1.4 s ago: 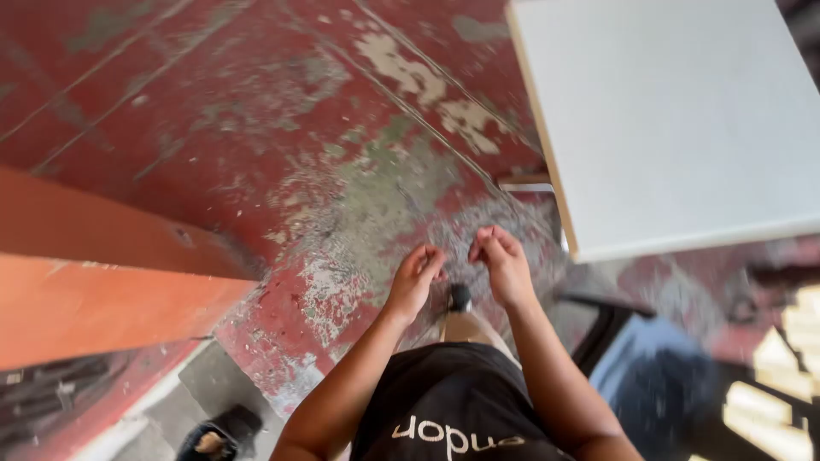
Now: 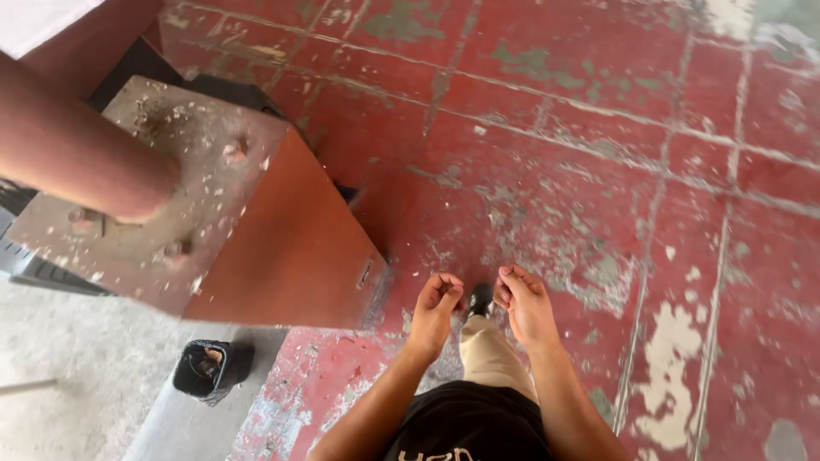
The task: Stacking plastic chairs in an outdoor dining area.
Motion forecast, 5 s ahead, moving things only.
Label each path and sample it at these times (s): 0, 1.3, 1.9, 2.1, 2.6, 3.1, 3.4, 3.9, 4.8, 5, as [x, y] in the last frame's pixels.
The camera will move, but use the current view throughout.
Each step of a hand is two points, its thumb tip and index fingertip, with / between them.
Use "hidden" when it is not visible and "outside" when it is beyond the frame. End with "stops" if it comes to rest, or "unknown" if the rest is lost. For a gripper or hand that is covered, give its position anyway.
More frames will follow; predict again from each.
left hand: [459, 286]/[461, 286] outside outside outside outside outside outside outside outside outside
right hand: [501, 270]/[500, 281] outside outside outside outside outside outside outside outside outside

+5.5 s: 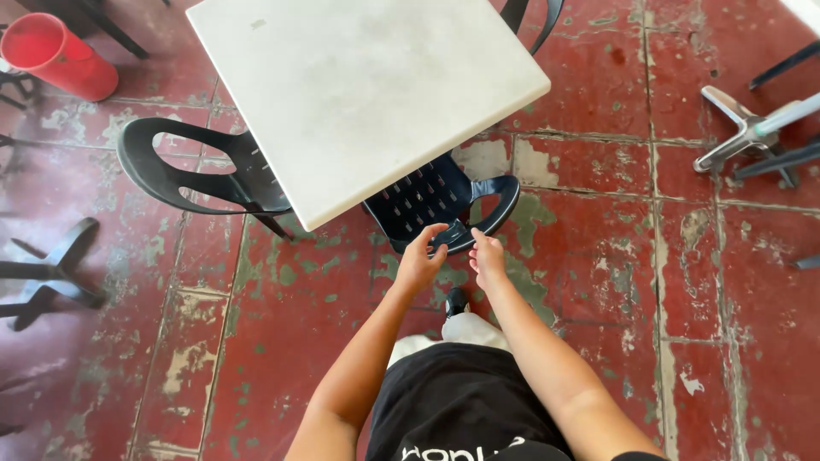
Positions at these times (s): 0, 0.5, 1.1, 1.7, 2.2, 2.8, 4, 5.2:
navy perforated plastic chair: [433, 205] [430, 217] [509, 252] [569, 200] [576, 115] [591, 33] outside outside
left hand: [445, 248]/[447, 226] [454, 276]/[455, 243] [539, 259]/[550, 239] [729, 203]/[724, 223] [751, 24]/[749, 43] outside outside outside
right hand: [472, 228]/[478, 237] [462, 236]/[473, 244] [577, 193]/[579, 205] [738, 134]/[743, 150] outside outside outside outside

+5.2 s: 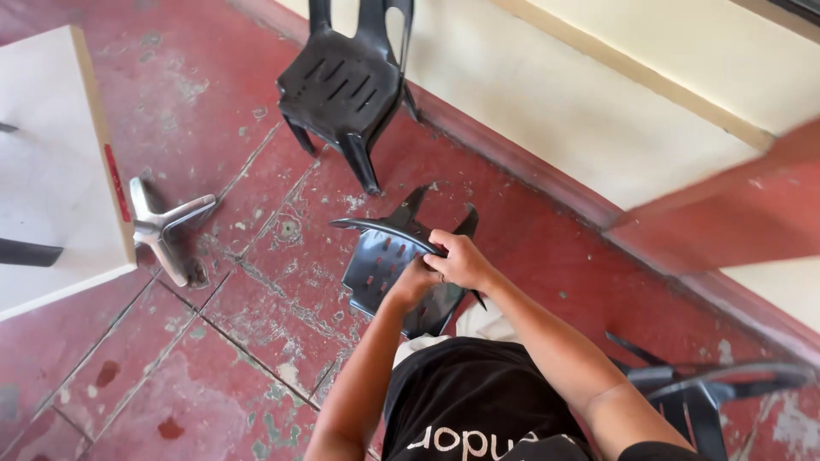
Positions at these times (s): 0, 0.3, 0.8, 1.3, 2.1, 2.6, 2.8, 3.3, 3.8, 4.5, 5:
navy perforated plastic chair: [395, 262] [420, 258] [445, 158] [440, 140] stops
black slotted plastic chair: [26, 252] [26, 252] [26, 252] [26, 252] [26, 252] [26, 252] [26, 252] [26, 252] outside outside outside
left hand: [450, 276]/[448, 258] [439, 198]/[435, 194] [459, 87]/[450, 84] [420, 89]/[408, 83] [242, 317]/[231, 307] [131, 283]/[124, 275] [36, 258]/[29, 253] outside outside outside outside
right hand: [427, 260]/[433, 256] [427, 183]/[430, 179] [479, 44]/[479, 43] [430, 72]/[425, 76] [227, 250]/[229, 259] [117, 208]/[122, 217] [47, 187]/[54, 197] outside outside outside outside

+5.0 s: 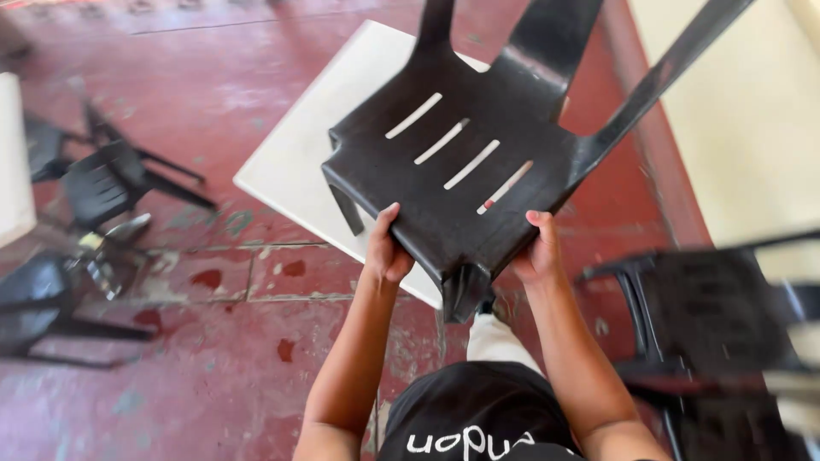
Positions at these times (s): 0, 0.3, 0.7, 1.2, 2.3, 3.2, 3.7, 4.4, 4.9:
black slotted plastic chair: [471, 154] [605, 229] [776, 366] outside outside outside outside hidden hidden
left hand: [394, 205]/[410, 203] [510, 260]/[521, 255] [675, 376]/[676, 367] outside outside outside outside outside outside
right hand: [527, 209]/[515, 191] [674, 320]/[658, 293] outside outside outside outside outside outside outside

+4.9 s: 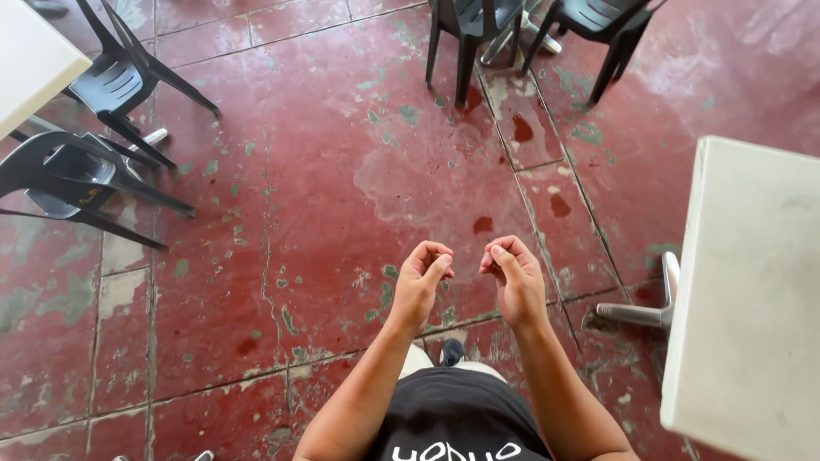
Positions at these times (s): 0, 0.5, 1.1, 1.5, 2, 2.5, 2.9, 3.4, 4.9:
black slotted plastic chair: [474, 23] [474, 23] [474, 23] [474, 23] [474, 23] [476, 25] [467, 28] [440, 91] [510, 331]
left hand: [448, 258]/[451, 253] [413, 93]/[415, 90] outside outside outside outside outside [433, 9]/[406, 31] [467, 336]/[460, 335]
right hand: [499, 248]/[491, 248] [444, 82]/[438, 86] outside outside outside outside/[461, 0] outside outside [472, 294]/[475, 310]

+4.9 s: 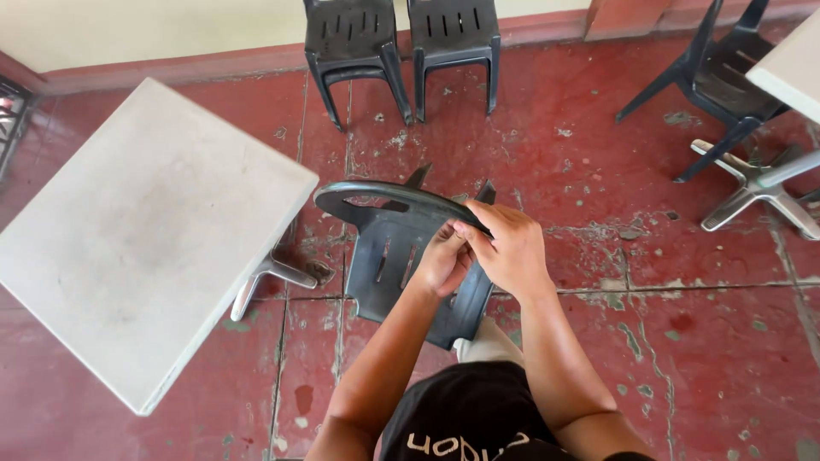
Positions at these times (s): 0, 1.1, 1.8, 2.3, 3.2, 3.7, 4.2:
black slotted plastic chair: [407, 256] [448, 55] [449, 18] [446, 12] stops
left hand: [462, 224]/[467, 230] outside outside outside outside outside outside
right hand: [461, 226]/[463, 207] outside outside outside outside outside outside

